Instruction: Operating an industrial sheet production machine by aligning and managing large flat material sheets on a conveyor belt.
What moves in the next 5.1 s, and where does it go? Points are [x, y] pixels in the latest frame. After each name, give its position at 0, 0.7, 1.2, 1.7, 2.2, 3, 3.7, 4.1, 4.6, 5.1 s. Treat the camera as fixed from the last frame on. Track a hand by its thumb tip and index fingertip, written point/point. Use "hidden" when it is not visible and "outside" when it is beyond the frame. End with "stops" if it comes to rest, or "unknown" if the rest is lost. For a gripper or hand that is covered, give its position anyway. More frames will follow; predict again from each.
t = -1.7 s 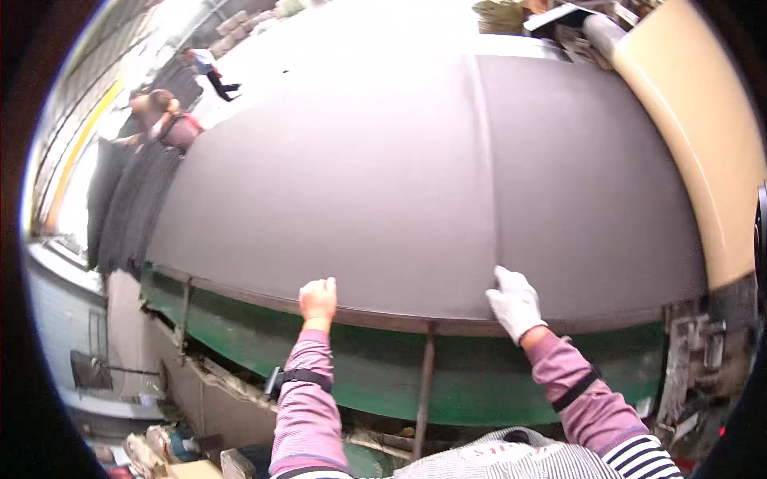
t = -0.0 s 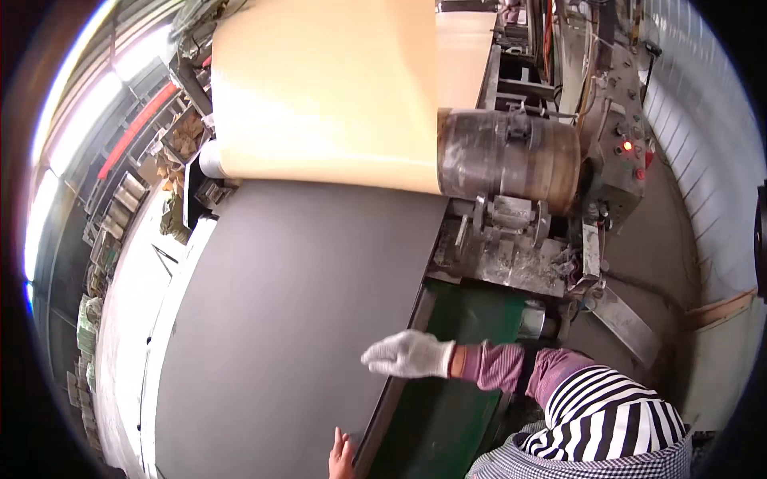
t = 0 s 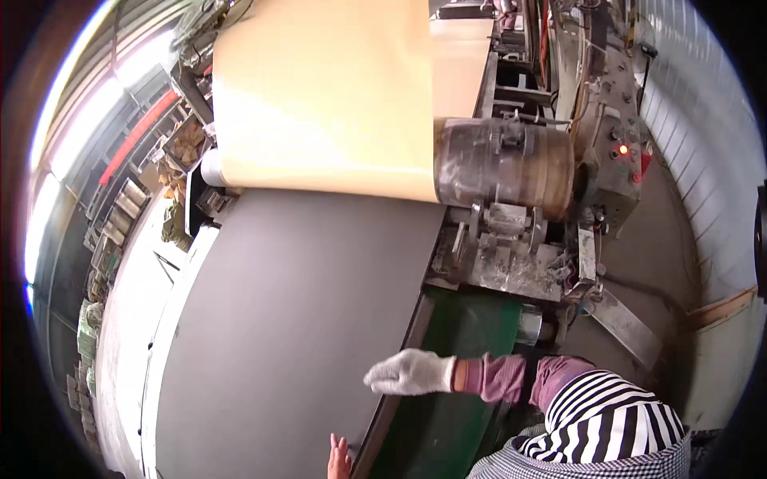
large dark gray foam sheet: [288, 329] [282, 354] [282, 354] [297, 348] [281, 369] [281, 369] [281, 369] hidden hidden hidden
large dark gray foam sheet: hidden hidden hidden hidden outside outside [281, 345] [285, 348] [269, 349] [269, 349]
left hand: [354, 467]/[344, 450] [336, 471]/[326, 467] [333, 471]/[336, 469] outside outside outside outside/[344, 475] [321, 452]/[334, 449] outside outside
right hand: [382, 381]/[377, 375] [567, 414]/[565, 407] [584, 404]/[583, 399] [585, 403]/[592, 398] [378, 447]/[363, 442] [390, 342]/[383, 337] [398, 279]/[403, 264] [434, 417]/[422, 409] [581, 412]/[580, 406] [579, 416]/[576, 412]

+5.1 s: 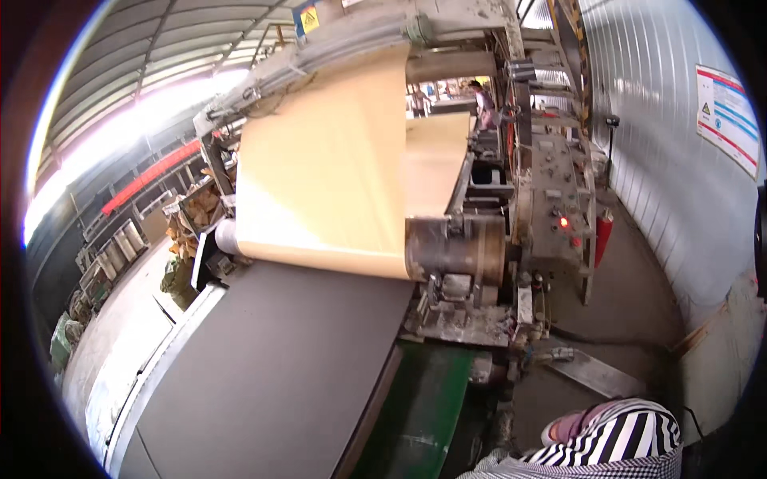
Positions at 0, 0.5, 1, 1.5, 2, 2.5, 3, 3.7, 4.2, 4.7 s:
large dark gray foam sheet: [276, 365] [293, 379] [349, 303] [349, 303] [349, 303] [349, 303] hidden hidden hidden hidden
large dark gray foam sheet: [134, 463] [134, 463] [134, 463] outside [250, 428] [286, 382] [283, 381] [287, 356] [281, 368] [278, 389]
left hand: outside outside [339, 474]/[327, 475] outside outside outside [319, 455]/[320, 454] [381, 459]/[385, 452] outside outside
right hand: [548, 445]/[546, 444] [556, 437]/[558, 436] [404, 440]/[396, 436] [330, 451]/[321, 439] [362, 385]/[354, 377] [378, 344]/[379, 339] [358, 382]/[350, 378] [357, 397]/[335, 403] [427, 449]/[427, 453] [473, 439]/[483, 440]

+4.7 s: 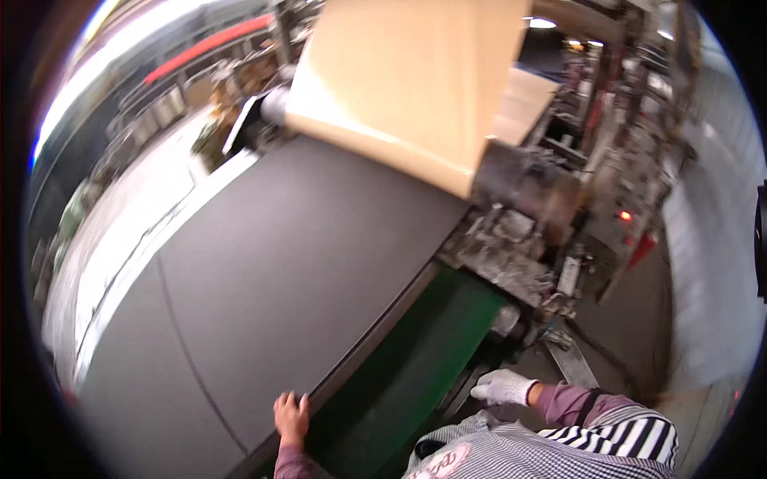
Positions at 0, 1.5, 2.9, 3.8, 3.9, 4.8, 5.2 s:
large dark gray foam sheet: [294, 275] [379, 188] hidden hidden hidden hidden hidden
large dark gray foam sheet: [144, 389] [261, 250] [305, 276] [287, 301] [281, 302] [273, 247] [273, 247]
large dark gray foam sheet: hidden hidden hidden [134, 425] [134, 425] [179, 365] [205, 343]
small dark rectangular foam piece: hidden hidden hidden outside outside outside [202, 441]
left hand: [306, 399]/[295, 395] [262, 448]/[260, 445] [291, 404]/[285, 397] [310, 397]/[293, 405] [314, 392]/[296, 401] [262, 437]/[245, 428] [206, 463]/[202, 468]
right hand: [476, 392]/[483, 397] [408, 270]/[410, 270] [547, 448]/[547, 445] [550, 413]/[550, 410] [549, 408]/[548, 406] [300, 349]/[303, 336] [338, 310]/[339, 304]

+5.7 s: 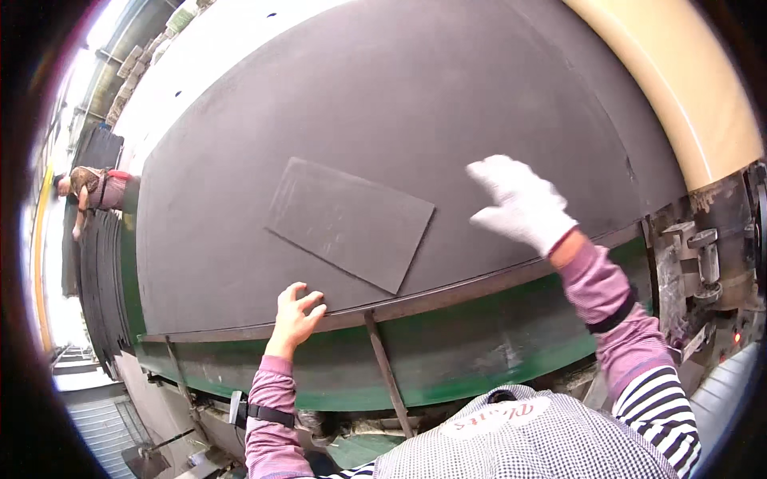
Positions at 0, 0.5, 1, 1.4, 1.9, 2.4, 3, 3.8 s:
large dark gray foam sheet: [360, 150] [500, 88] [554, 127] [495, 105] [432, 136] stops
large dark gray foam sheet: hidden hidden hidden hidden [110, 307] [110, 307] [234, 203] [433, 126]
small dark rectangular foam piece: [350, 224] [459, 163] [621, 474] [635, 468] stops
left hand: [322, 310]/[318, 297] [428, 274]/[425, 260] [523, 223]/[522, 209] [352, 246]/[365, 230] [414, 268]/[399, 252] [304, 282]/[288, 269] [246, 317]/[238, 318] [292, 312]/[291, 300]
right hand: [500, 206]/[496, 166] [527, 214]/[522, 203] outside [560, 472]/[560, 471] [556, 429]/[560, 425] [526, 361]/[519, 348] [427, 264]/[430, 249] [585, 229]/[592, 201]

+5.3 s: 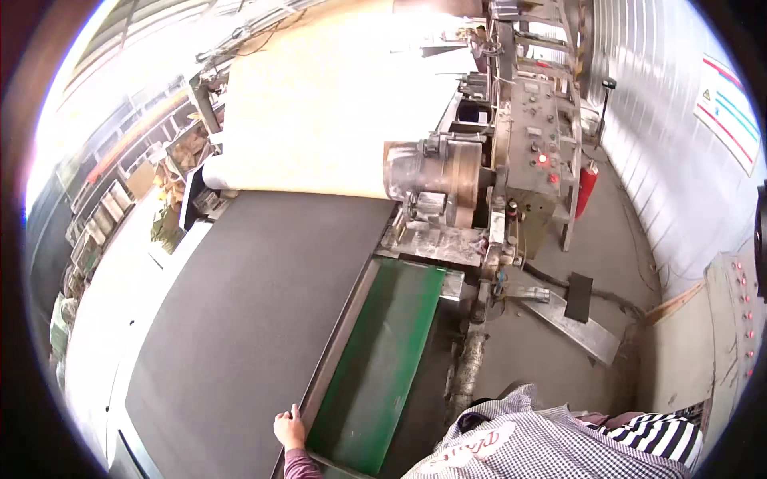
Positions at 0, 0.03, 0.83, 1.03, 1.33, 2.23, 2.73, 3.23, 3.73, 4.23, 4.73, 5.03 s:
large dark gray foam sheet: [252, 323] [252, 322] [272, 311] [275, 311] [319, 232] [319, 232] [319, 232] hidden hidden hidden hidden hidden
large gray foam sheet with blotches: hidden hidden [158, 419] [158, 419] [158, 419] [220, 348] [261, 290] [282, 277] [273, 286] [273, 286] [257, 323] [263, 309]
left hand: [290, 413]/[288, 420] [294, 409]/[292, 412] [295, 432]/[289, 435] [317, 398]/[311, 408] [296, 404]/[290, 405] outside [293, 451]/[288, 441] [322, 374]/[314, 369] [265, 436]/[257, 430] [274, 410]/[278, 413] [274, 434]/[276, 440] [292, 436]/[287, 438]
right hand: [541, 424]/[545, 421] [539, 421]/[543, 418] [535, 395]/[538, 390] [542, 371]/[547, 368] [418, 336]/[413, 334] [330, 312]/[333, 312] [359, 252]/[359, 252] [476, 357]/[472, 352] [540, 434]/[544, 436] [541, 432]/[542, 430] [553, 407]/[557, 404] [547, 367]/[549, 364]

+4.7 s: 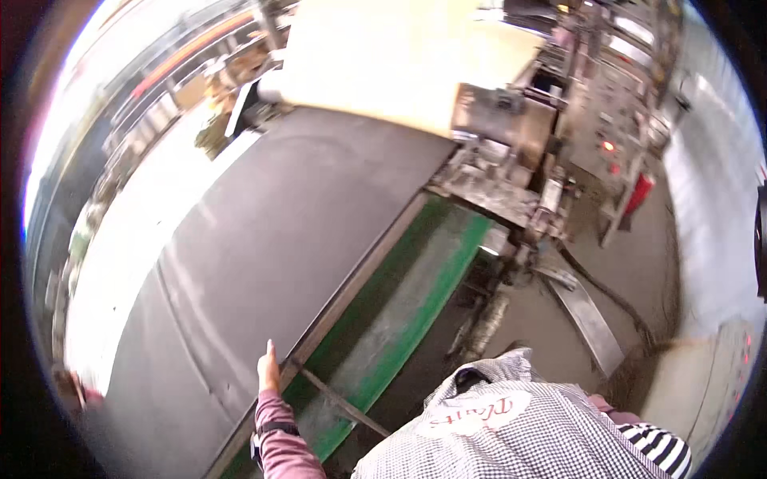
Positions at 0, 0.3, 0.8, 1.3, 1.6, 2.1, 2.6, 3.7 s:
large gray foam sheet with blotches: [288, 234] [297, 221] [374, 166] [374, 166] [374, 166] [374, 166] hidden hidden
large dark gray foam sheet: [150, 389] [150, 389] [187, 350] [219, 315] [241, 270] [295, 232] [305, 213] [262, 260]
left hand: [275, 349]/[275, 356] [292, 355]/[286, 357] [291, 338]/[287, 342] [244, 427]/[238, 434] [270, 399]/[264, 403] [281, 379]/[278, 377] [331, 307]/[321, 301] [293, 352]/[272, 359]
right hand: [548, 396]/[552, 395] [557, 352]/[560, 351] [366, 284]/[358, 278] [338, 271]/[340, 265] [368, 225]/[371, 227] [399, 208]/[396, 193] [390, 218]/[385, 210] [518, 339]/[523, 338]

